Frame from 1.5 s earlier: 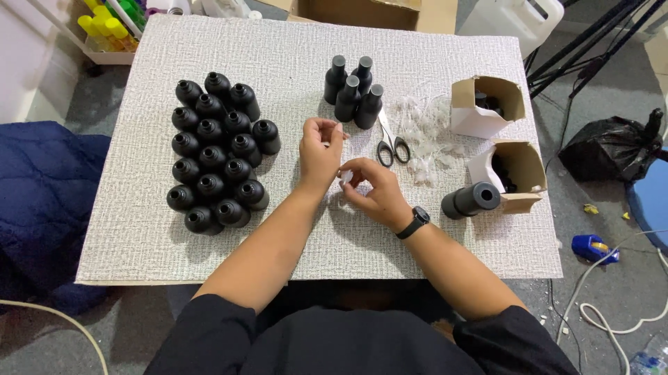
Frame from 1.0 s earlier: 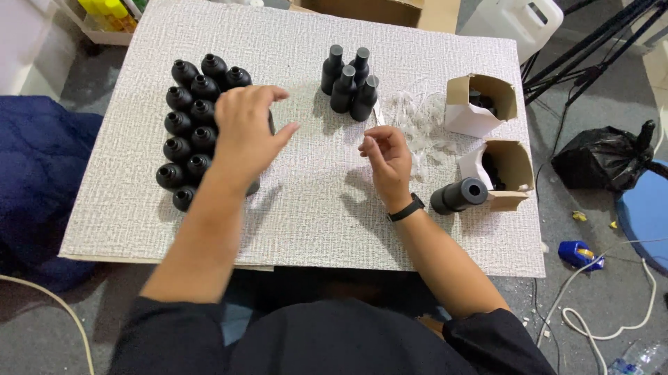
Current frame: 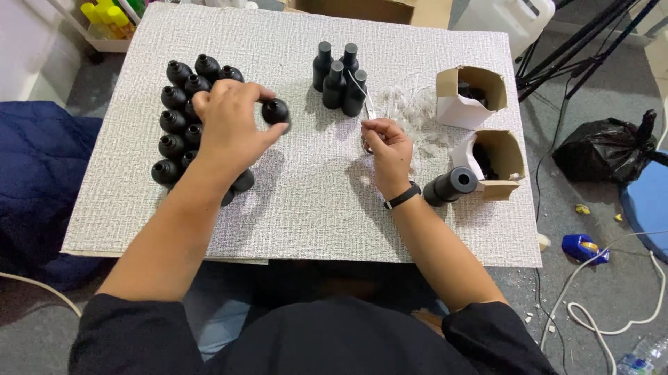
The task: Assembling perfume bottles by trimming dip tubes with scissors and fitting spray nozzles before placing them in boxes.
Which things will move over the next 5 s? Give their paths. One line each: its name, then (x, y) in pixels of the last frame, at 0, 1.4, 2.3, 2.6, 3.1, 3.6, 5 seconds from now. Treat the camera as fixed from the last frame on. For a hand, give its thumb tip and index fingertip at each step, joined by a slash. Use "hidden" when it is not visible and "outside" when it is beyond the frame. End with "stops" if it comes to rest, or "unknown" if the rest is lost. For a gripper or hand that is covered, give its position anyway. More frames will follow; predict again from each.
black perfume bottle: (276, 112) (303, 117) (291, 115) (291, 115) (293, 116) (301, 117) (313, 127)
clear spray pump with dip tube: (371, 117) (363, 105) (385, 107) (382, 109) (371, 112) (360, 117) (347, 128)
left hand: (279, 127)/(269, 100) (301, 103)/(296, 108) (279, 99)/(281, 110) (279, 98)/(282, 109) (282, 99)/(285, 110) (296, 102)/(295, 109) (316, 116)/(307, 118)
right hand: (364, 130)/(363, 122) (366, 109)/(363, 104) (391, 111)/(395, 104) (389, 110)/(389, 104) (375, 114)/(377, 107) (361, 121)/(362, 111) (349, 129)/(352, 120)

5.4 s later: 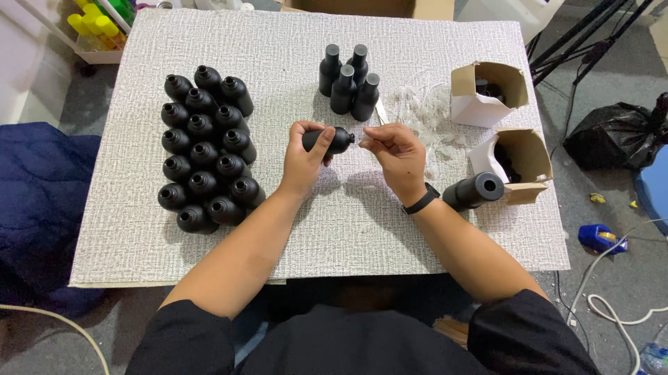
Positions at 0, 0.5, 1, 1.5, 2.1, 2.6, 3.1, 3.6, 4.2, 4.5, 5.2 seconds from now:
black perfume bottle: (327, 140) (329, 142) (339, 149) (340, 151) (343, 147) (351, 158) (345, 163) (344, 167) (341, 166) (341, 165) (332, 159)
clear spray pump with dip tube: (362, 138) (361, 140) (363, 140) (365, 143) (366, 137) (366, 135) (357, 139) (357, 146) (354, 141) (353, 140) (344, 137)
left hand: (329, 127)/(319, 130) (332, 127)/(323, 130) (332, 130)/(333, 142) (338, 133)/(338, 147) (331, 124)/(344, 146) (352, 148)/(353, 157) (351, 140)/(358, 142) (357, 144)/(360, 143) (350, 141)/(354, 137) (345, 140)/(355, 135) (347, 138)/(347, 134)
right hand: (364, 141)/(368, 132) (361, 143)/(366, 135) (360, 144)/(366, 135) (361, 146)/(364, 137) (371, 136)/(369, 130) (371, 133)/(371, 123) (362, 140)/(363, 133) (358, 148)/(358, 139) (356, 149)/(356, 134) (356, 148)/(357, 135) (353, 150)/(350, 127)

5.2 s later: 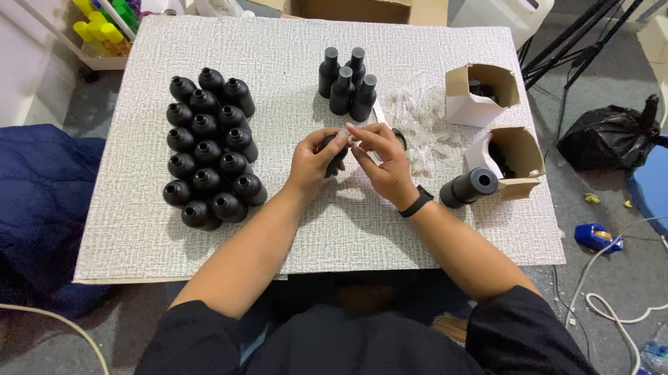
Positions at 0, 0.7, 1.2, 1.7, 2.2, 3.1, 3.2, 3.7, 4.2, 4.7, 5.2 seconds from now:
black perfume bottle: (333, 155) (332, 146) (334, 147) (330, 147) (329, 147) (320, 140) (323, 141) (320, 143) (321, 146) stops
clear spray pump with dip tube: (344, 133) (350, 138) (355, 139) (349, 141) (348, 140) (333, 125) (336, 127) (337, 131) (343, 136) (343, 140) (342, 142)
small black nozzle collar: hidden hidden hidden hidden (516, 146) (354, 129) (359, 128) (361, 127) (357, 131) (352, 136) (350, 138)
left hand: (347, 135)/(347, 131) (354, 146)/(350, 137) (358, 146)/(351, 137) (353, 146)/(347, 136) (347, 148)/(344, 140) (335, 128)/(334, 123) (338, 130)/(336, 125) (339, 133)/(335, 128) (346, 144)/(339, 132) stops
right hand: (353, 146)/(350, 123) (506, 129)/(501, 123) (500, 170)/(492, 149) (499, 169)/(489, 158) (513, 156)/(514, 141) (357, 135)/(361, 133) (360, 132)/(365, 132) (366, 131)/(365, 131) (361, 135)/(359, 124) (356, 138)/(353, 125) (353, 141)/(352, 128)

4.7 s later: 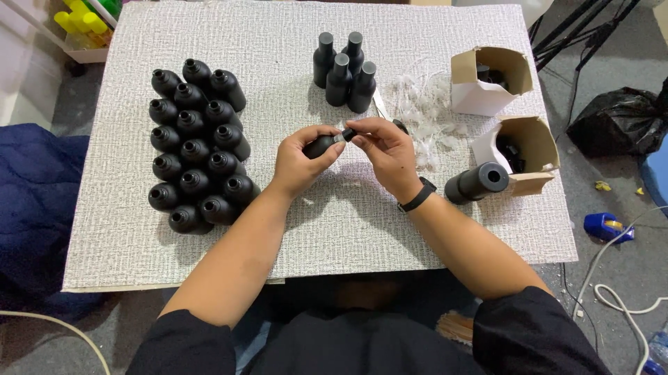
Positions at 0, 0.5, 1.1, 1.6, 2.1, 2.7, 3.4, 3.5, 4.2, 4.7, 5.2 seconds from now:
black perfume bottle: (318, 147) (319, 146) (324, 153) (329, 156) (329, 152) (323, 150) (320, 141) (316, 152) (292, 196) (305, 209) (299, 223)
clear spray pump with dip tube: (339, 138) (338, 139) hidden hidden hidden hidden hidden hidden (333, 192) (346, 209) hidden
small black nozzle collar: (350, 133) (347, 136) (348, 138) (349, 142) (348, 135) (344, 132) (351, 112) (352, 124) (345, 190) (352, 209) hidden
black cylindrical pressing tool: (477, 182) (477, 182) (477, 182) (477, 182) (477, 182) (477, 182) (490, 169) (449, 180) (395, 187) (394, 207) (388, 221)
left hand: (343, 145)/(337, 133) (339, 144)/(335, 133) (341, 139)/(335, 137) (339, 141)/(334, 142) (342, 139)/(337, 138) (334, 134)/(333, 133) (336, 163)/(325, 112) (331, 174)/(316, 129) (317, 218)/(303, 173) (328, 233)/(319, 188) (325, 247)/(313, 205)
right hand: (354, 135)/(350, 122) (351, 138)/(349, 124) (352, 137)/(350, 125) (350, 141)/(346, 132) (351, 138)/(347, 121) (447, 169)/(475, 129) (511, 174)/(496, 162) (485, 177)/(434, 180) (383, 206)/(391, 162) (369, 237)/(382, 182) (365, 246)/(374, 198)

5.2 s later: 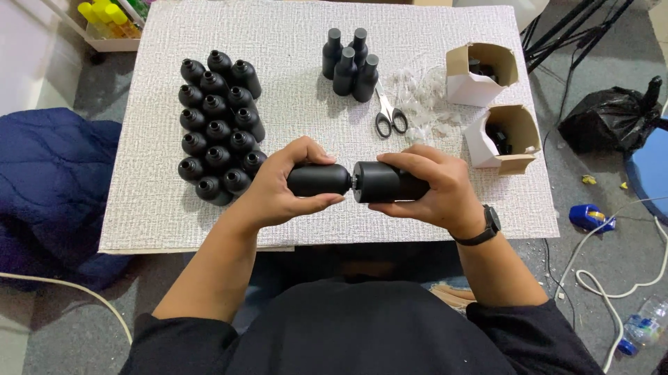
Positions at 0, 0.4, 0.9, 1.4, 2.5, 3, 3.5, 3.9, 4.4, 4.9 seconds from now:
black perfume bottle: (318, 180) (319, 181) (318, 178) (319, 179) (317, 175) (324, 174) (330, 178) (334, 176) (334, 174) (324, 183)
black cylindrical pressing tool: (389, 182) (388, 183) (386, 181) (384, 181) (379, 176) (393, 166) (404, 172) (409, 171) (403, 166) (385, 174)
left hand: (339, 200)/(330, 166) (338, 201)/(330, 167) (339, 198)/(330, 164) (337, 199)/(328, 165) (337, 195)/(327, 162) (332, 187)/(337, 169) (341, 171)/(341, 183) (349, 179)/(345, 175) (351, 180)/(348, 169) (320, 181)/(335, 166)
right hand: (371, 201)/(379, 160) (370, 202)/(377, 162) (368, 198)/(376, 159) (366, 200)/(373, 161) (364, 200)/(368, 157) (379, 194)/(389, 142) (384, 197)/(404, 153) (388, 191)/(412, 154) (388, 184)/(402, 147) (371, 194)/(383, 158)

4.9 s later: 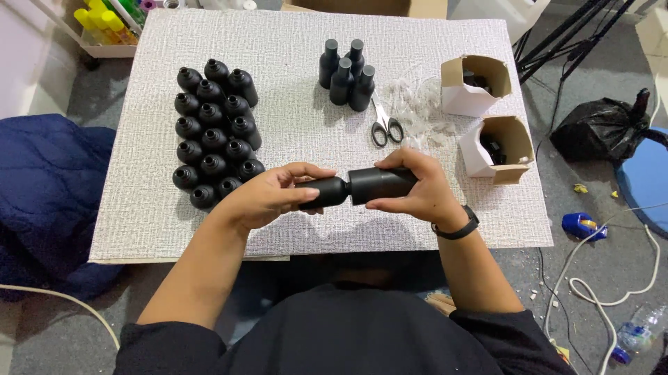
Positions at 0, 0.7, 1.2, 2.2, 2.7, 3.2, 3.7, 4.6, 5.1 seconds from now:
black perfume bottle: (320, 193) (327, 184) (329, 183) (332, 173) (327, 193) (334, 194) (327, 185) (331, 192) (327, 184)
black cylindrical pressing tool: (382, 184) (398, 181) (396, 177) (400, 171) (395, 193) (400, 189) (392, 182) (399, 189) (389, 182)
left hand: (317, 191)/(332, 175) (348, 196)/(342, 182) (348, 195)/(342, 174) (329, 186)/(339, 160) (343, 219)/(349, 189) (348, 219)/(356, 184) (333, 181)/(333, 152) (348, 198)/(339, 195) (343, 217)/(342, 173)
right hand: (368, 204)/(380, 168) (378, 201)/(397, 166) (379, 195)/(398, 162) (382, 190)/(398, 152) (374, 211)/(391, 175) (383, 208)/(401, 172) (378, 192)/(390, 165) (384, 206)/(400, 173) (377, 195)/(391, 162)

